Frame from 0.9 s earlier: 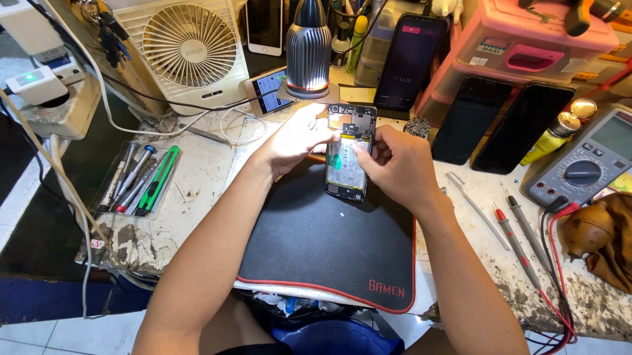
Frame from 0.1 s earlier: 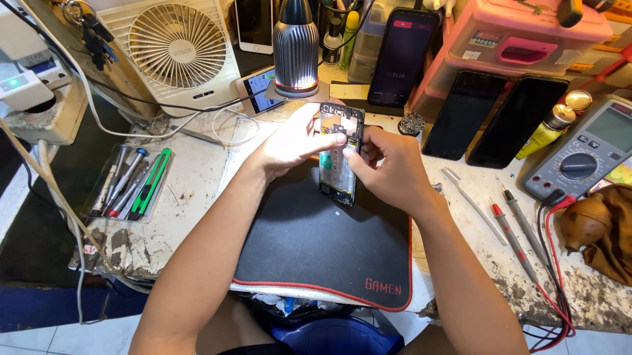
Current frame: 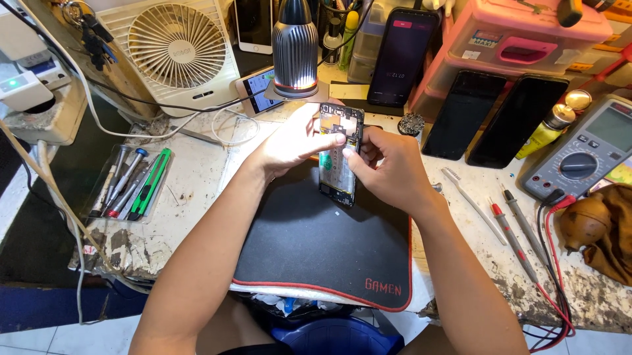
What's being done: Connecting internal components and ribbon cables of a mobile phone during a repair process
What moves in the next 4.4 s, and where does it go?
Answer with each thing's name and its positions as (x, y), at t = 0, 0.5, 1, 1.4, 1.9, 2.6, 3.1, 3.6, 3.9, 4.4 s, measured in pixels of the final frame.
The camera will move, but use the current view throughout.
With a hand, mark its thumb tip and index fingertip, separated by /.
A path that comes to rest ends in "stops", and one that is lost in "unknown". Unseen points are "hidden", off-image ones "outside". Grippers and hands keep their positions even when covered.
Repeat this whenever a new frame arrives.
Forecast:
opened smartphone with exposed internals: (340, 153) (341, 153) (341, 154) (340, 155) (340, 153) (339, 152) (318, 140) (311, 134) stops
left hand: (358, 139)/(346, 110) (352, 143)/(341, 114) (356, 141)/(346, 113) (345, 138)/(338, 111) (344, 138)/(338, 111) (355, 135)/(341, 105) (324, 119)/(317, 105) (308, 118)/(304, 95) (310, 119)/(304, 94) (312, 116)/(302, 87)
right hand: (349, 154)/(355, 152) (350, 155)/(356, 152) (347, 156)/(355, 154) (348, 156)/(356, 155) (352, 153)/(358, 150) (351, 152)/(356, 149) (344, 206)/(340, 208) (339, 215)/(343, 228) (340, 218)/(345, 236) (339, 214)/(342, 217)

